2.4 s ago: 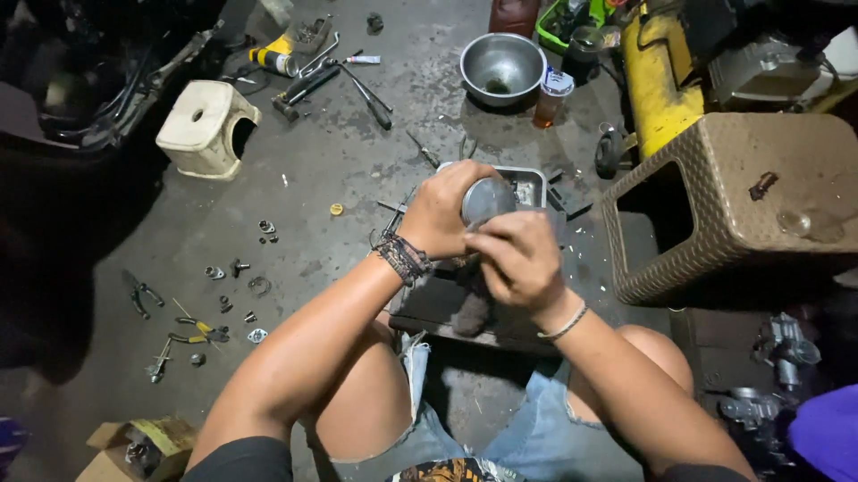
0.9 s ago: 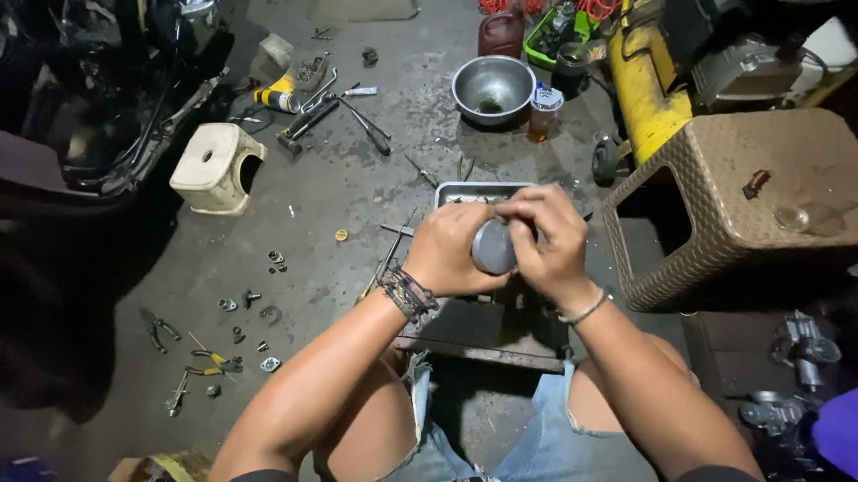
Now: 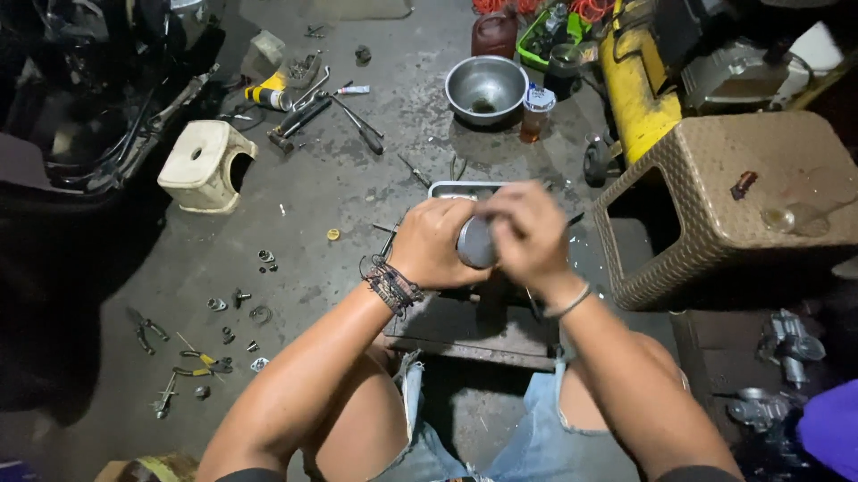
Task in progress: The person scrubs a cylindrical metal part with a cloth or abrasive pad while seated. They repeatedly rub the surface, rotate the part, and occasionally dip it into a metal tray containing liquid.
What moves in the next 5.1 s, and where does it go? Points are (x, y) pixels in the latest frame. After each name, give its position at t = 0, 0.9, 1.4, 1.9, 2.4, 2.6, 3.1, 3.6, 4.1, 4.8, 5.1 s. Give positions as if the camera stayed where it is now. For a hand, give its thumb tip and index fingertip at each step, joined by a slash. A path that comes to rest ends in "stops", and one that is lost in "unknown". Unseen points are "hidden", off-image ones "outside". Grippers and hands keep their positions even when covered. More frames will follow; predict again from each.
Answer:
grey metal cylinder: (477, 241) (464, 227) (463, 229) (468, 228) (474, 239) (464, 224) (476, 238) (465, 228) (477, 235) (465, 234) (463, 230)
dirty grey rag: (496, 291) (471, 285) (480, 291) (480, 294) (479, 288) (471, 292) (498, 270) (467, 298) (487, 288) (483, 278) (471, 296)
left hand: (490, 267)/(480, 215) (487, 254)/(470, 200) (480, 257)/(469, 203) (478, 252)/(469, 202) (484, 261)/(472, 215) (468, 246)/(461, 199) (492, 259)/(484, 206) (478, 253)/(469, 203) (490, 257)/(476, 212) (478, 251)/(475, 201) (487, 255)/(472, 200)
right hand: (498, 211)/(482, 209) (485, 235)/(469, 235) (479, 226)/(463, 229) (481, 229)/(464, 228) (490, 215)/(476, 212) (469, 236)/(457, 237) (507, 214)/(494, 214) (475, 231)/(459, 226) (492, 213)/(477, 208) (490, 227)/(475, 222) (489, 225)/(471, 223)

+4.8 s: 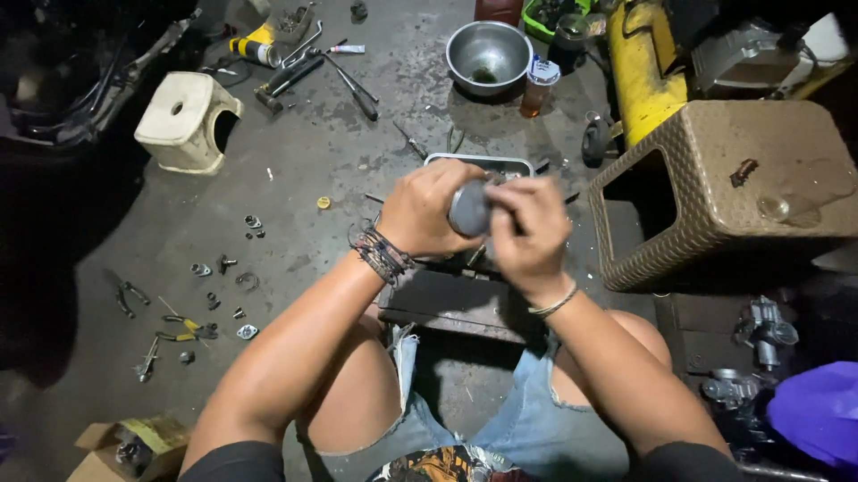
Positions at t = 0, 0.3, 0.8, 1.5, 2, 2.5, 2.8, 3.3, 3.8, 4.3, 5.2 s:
grey metal cylinder: (469, 209) (467, 205) (462, 188) (470, 192) (474, 214) (465, 208) (466, 203) (462, 186) (461, 192) (465, 207) (468, 214)
dirty grey rag: (488, 254) (474, 272) (466, 263) (464, 269) (482, 274) (471, 276) (472, 273) (470, 266) (478, 244) (467, 262) (470, 270)
left hand: (481, 227)/(483, 174) (490, 231)/(479, 173) (479, 216)/(467, 161) (488, 223)/(473, 168) (490, 241)/(482, 185) (481, 242)/(461, 193) (480, 237)/(470, 181) (476, 209)/(466, 157) (483, 215)/(472, 161) (488, 233)/(479, 173) (485, 239)/(473, 187)
right hand: (498, 202)/(483, 197) (496, 201)/(478, 197) (482, 216)/(465, 214) (473, 226)/(461, 218) (493, 197)/(479, 194) (477, 207)/(462, 206) (487, 199)/(470, 199) (482, 209)/(464, 210) (480, 226)/(461, 227) (491, 202)/(472, 203) (486, 200)/(468, 196)

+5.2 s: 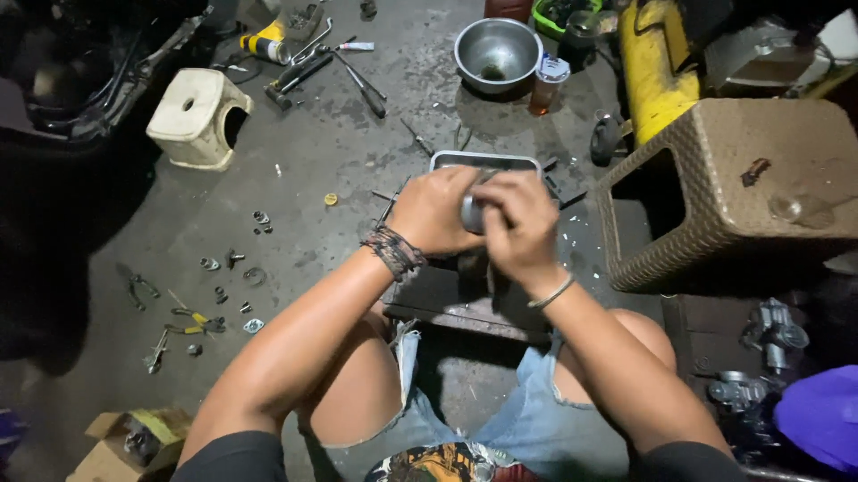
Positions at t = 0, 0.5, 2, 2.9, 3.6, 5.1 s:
grey metal cylinder: (473, 212) (479, 203) (423, 145) (478, 192) (474, 206) (486, 215)
dirty grey rag: (475, 268) (488, 259) (467, 220) (556, 235) (563, 263) (496, 271)
left hand: (490, 237)/(479, 185) (494, 236)/(481, 180) (456, 165)/(422, 118) (485, 224)/(484, 168) (496, 240)/(486, 181) (496, 228)/(486, 195)
right hand: (491, 198)/(473, 193) (504, 180)/(490, 176) (502, 162)/(488, 160) (603, 165)/(593, 157) (573, 196)/(566, 187) (498, 204)/(489, 199)

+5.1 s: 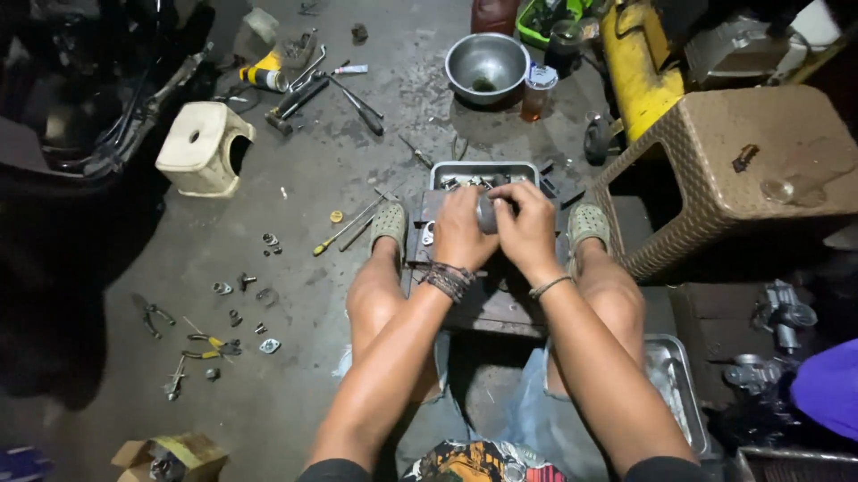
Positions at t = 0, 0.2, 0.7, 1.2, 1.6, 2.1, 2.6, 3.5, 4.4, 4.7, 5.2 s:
grey metal cylinder: (487, 213) (478, 206) (477, 211) (495, 221) (479, 212) (487, 215) (472, 201) (447, 192) (452, 195) (464, 193) (493, 225)
dirty grey rag: (501, 265) (504, 263) (512, 258) (519, 253) hidden hidden hidden (518, 248) (504, 257) (529, 222) (511, 210)
left hand: (497, 225)/(485, 194) (485, 213)/(476, 184) (484, 216)/(474, 194) (514, 234)/(497, 198) (490, 220)/(479, 189) (491, 230)/(487, 195) (481, 216)/(467, 183) (482, 194)/(447, 171) (486, 189)/(456, 183) (502, 207)/(457, 177) (509, 235)/(495, 213)
right hand: (498, 201)/(489, 196) (488, 211)/(477, 206) (491, 212)/(482, 208) (513, 193)/(507, 188) (500, 207)/(490, 201) (506, 203)/(497, 198) (487, 214)/(477, 213) (546, 192)/(544, 184) (522, 259)/(524, 242) (553, 207)/(560, 200) (502, 209)/(505, 201)

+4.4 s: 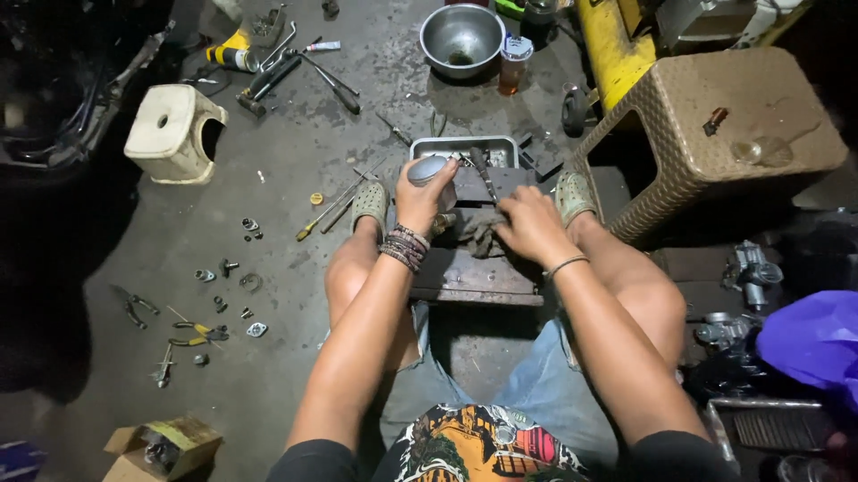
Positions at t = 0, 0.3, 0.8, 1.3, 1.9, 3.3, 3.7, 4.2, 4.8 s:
grey metal cylinder: (428, 170) (439, 168) (469, 198) (451, 194) (477, 204) (462, 189) (466, 189) stops
dirty grey rag: (483, 232) (504, 194) (486, 182) (463, 193) (483, 172) (467, 182) (472, 184) (484, 178) (478, 184)
left hand: (461, 163)/(432, 159) (477, 179)/(432, 151) (485, 207)/(470, 186) (459, 203)/(448, 179) (485, 228)/(467, 198) (469, 201)/(456, 181) (473, 200)/(461, 182) (478, 215)/(462, 189) (467, 209)/(464, 179)
right hand: (500, 233)/(502, 215) (527, 178)/(533, 170) (477, 182)/(479, 173) (456, 202)/(456, 193) (479, 167)/(480, 162) (470, 202)/(466, 190) (475, 195)/(468, 184) (487, 181)/(481, 178) (478, 194)/(471, 186)

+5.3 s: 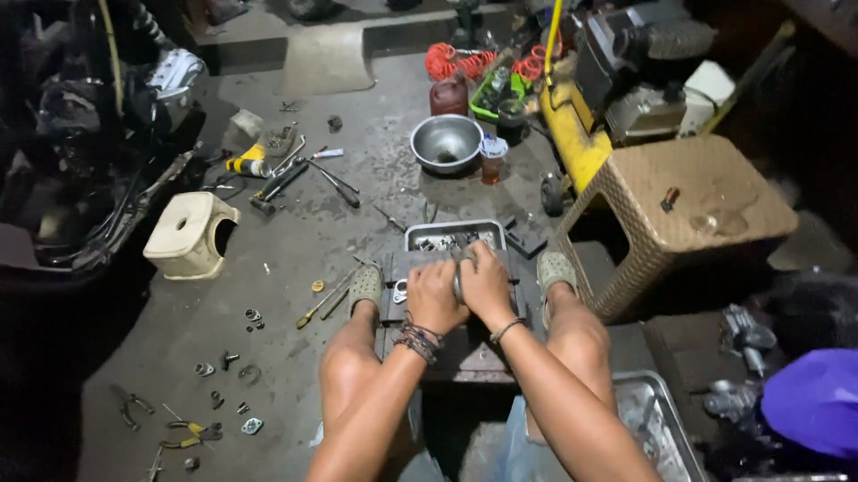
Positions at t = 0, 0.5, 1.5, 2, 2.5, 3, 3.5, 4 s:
grey metal cylinder: (459, 281) (449, 272) (451, 276) (456, 279) (416, 255) (347, 258) (358, 251) (378, 257)
dirty grey rag: (465, 256) (455, 267) (455, 268) (470, 258) (452, 284) (471, 259) (458, 266) (461, 267)
left hand: (459, 301)/(455, 280) (456, 282)/(445, 257) (455, 283)/(449, 259) (448, 293)/(450, 259) (432, 267)/(405, 237) (340, 234)/(349, 240) (323, 238)/(355, 237) (356, 243)/(370, 249)
right hand: (471, 262)/(465, 256) (459, 279)/(452, 271) (460, 279)/(452, 267) (468, 257)/(463, 248) (459, 268)/(457, 259) (464, 238)/(458, 223) (437, 306)/(435, 288) (435, 303)/(434, 284)

